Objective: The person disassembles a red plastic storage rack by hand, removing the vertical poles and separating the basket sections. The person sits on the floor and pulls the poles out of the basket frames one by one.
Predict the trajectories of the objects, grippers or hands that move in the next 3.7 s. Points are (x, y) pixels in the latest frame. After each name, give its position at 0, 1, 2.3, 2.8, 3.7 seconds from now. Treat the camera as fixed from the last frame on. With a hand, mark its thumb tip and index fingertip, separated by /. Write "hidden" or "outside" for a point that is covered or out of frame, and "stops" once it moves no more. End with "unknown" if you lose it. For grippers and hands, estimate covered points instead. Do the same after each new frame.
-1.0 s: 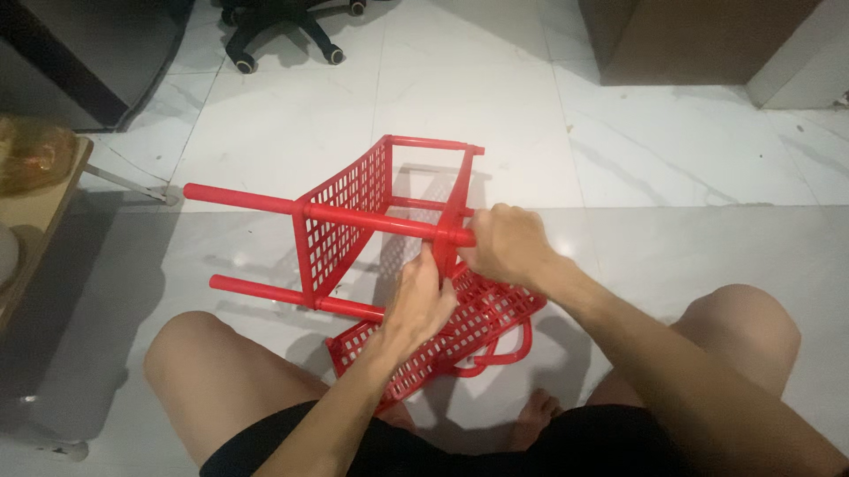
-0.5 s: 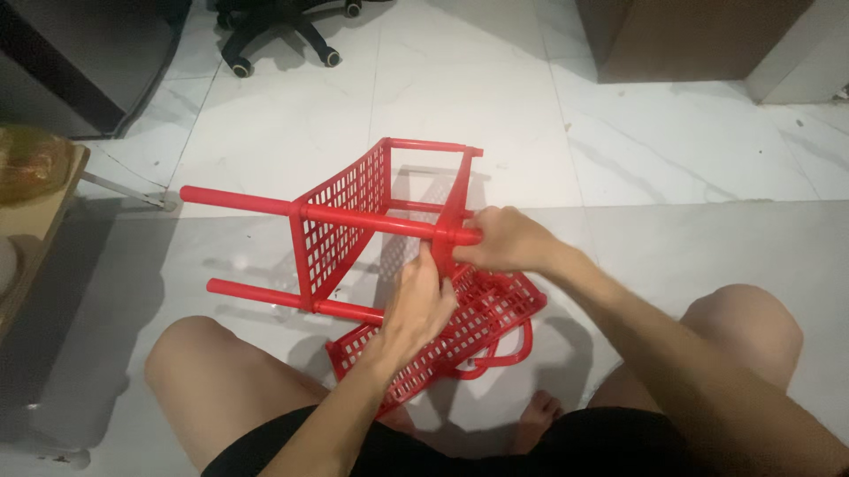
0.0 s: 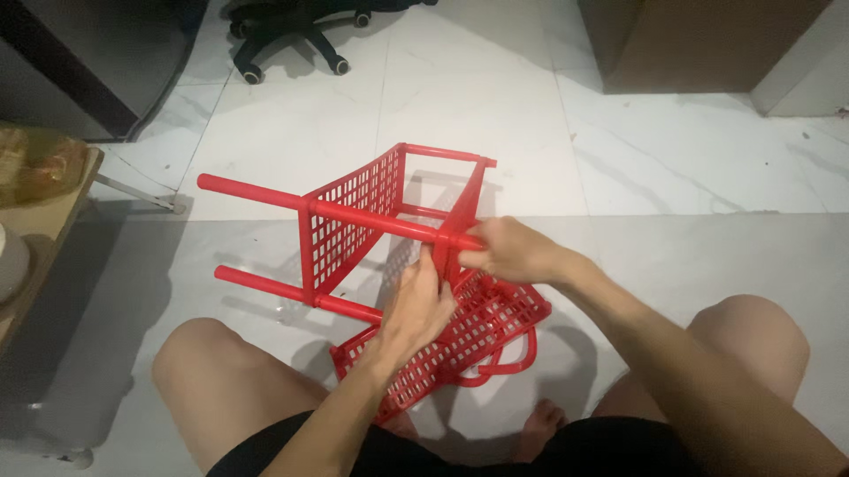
red plastic rack with poles: (391, 232) (391, 232) (402, 242) (409, 245) (412, 247)
left hand: (443, 280)/(436, 243) (452, 275)/(436, 247) (487, 290)/(457, 262) (454, 257)/(444, 221) (476, 251)/(466, 234)
right hand: (464, 256)/(472, 255) (503, 282)/(510, 283) (463, 250)/(468, 233) (466, 252)/(472, 233) (476, 229)/(480, 229)

